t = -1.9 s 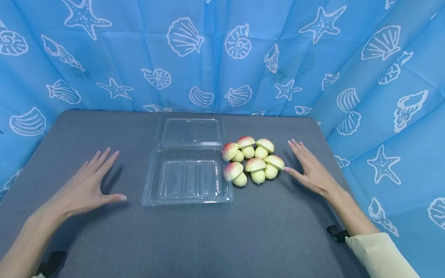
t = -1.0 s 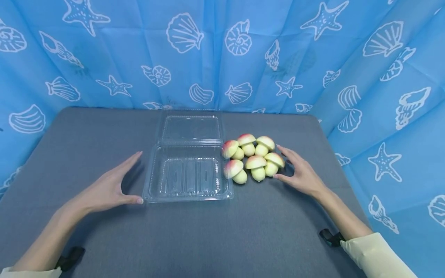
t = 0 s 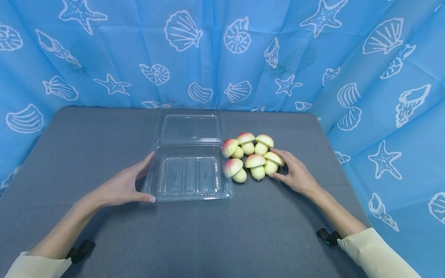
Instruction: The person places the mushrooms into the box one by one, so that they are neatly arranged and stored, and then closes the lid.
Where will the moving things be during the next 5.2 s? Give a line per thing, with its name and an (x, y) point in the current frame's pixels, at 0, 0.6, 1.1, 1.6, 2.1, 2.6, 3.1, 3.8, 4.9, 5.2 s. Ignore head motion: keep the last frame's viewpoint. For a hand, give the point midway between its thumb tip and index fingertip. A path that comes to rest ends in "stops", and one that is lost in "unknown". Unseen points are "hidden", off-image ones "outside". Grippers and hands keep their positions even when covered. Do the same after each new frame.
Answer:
yellow toy mushroom with red-tipped cap: (273, 162) (276, 160) (278, 158) (277, 150) (267, 148) (255, 146) (244, 144) (225, 146) (202, 150) (197, 154)
right hand: (275, 163) (279, 161) (282, 158) (280, 151) (271, 148) (258, 147) (246, 145) (229, 146) (206, 150) (201, 153)

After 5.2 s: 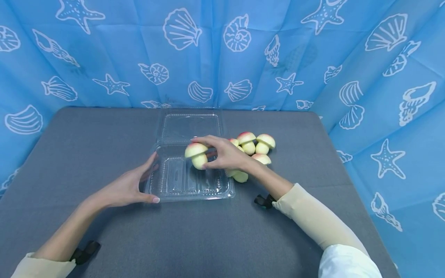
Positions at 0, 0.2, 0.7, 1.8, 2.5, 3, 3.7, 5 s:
yellow toy mushroom with red-tipped cap: (197, 154) (194, 155) (186, 159) (175, 162) stops
right hand: (201, 154) (198, 155) (190, 159) (179, 161) (179, 161) (182, 160) (193, 155) (225, 152)

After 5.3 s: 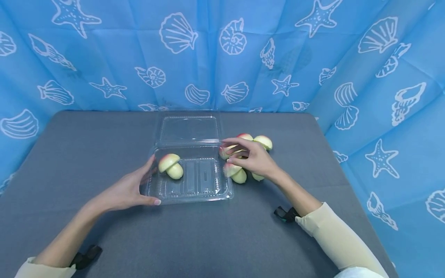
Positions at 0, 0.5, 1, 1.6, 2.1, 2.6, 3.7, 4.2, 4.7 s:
yellow toy mushroom with red-tipped cap: (258, 169) (258, 169) (258, 169) (258, 169) (257, 167) (254, 167) (255, 164) (252, 160) (246, 156)
right hand: (230, 152) (247, 153) (259, 156) (266, 160) (264, 166) (260, 167) (262, 164) (259, 160) (253, 157)

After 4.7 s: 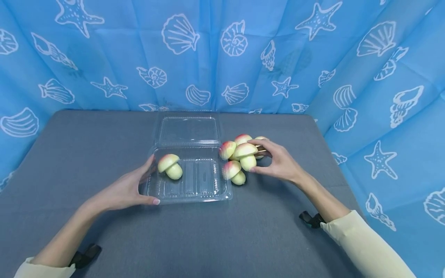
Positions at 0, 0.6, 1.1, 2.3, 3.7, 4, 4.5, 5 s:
yellow toy mushroom with red-tipped cap: (246, 156) (233, 153) (223, 153) (202, 158) (191, 163) stops
right hand: (253, 157) (239, 154) (228, 154) (207, 158) (196, 164) (196, 165) (198, 163) (205, 156)

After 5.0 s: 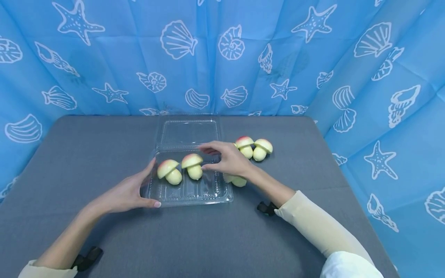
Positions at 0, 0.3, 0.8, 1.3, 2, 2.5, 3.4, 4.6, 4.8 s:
yellow toy mushroom with red-tipped cap: (261, 149) (261, 149) (261, 149) (261, 149) (261, 149) (260, 149) (263, 145) (246, 148) (241, 149)
right hand: (205, 158) (216, 155) (232, 149) (248, 145) (261, 144) (260, 147) (263, 143) (250, 147) (244, 149)

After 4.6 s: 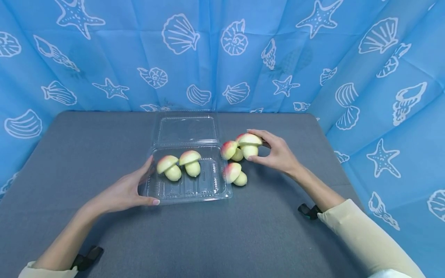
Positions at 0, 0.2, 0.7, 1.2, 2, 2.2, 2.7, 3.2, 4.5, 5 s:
yellow toy mushroom with red-tipped cap: (249, 145) (245, 147) (231, 152) (216, 161) (189, 176) (182, 178) (172, 183) (168, 185) stops
right hand: (253, 145) (247, 147) (233, 153) (218, 162) (190, 178) (184, 179) (176, 185) (173, 186) (185, 180) (203, 172)

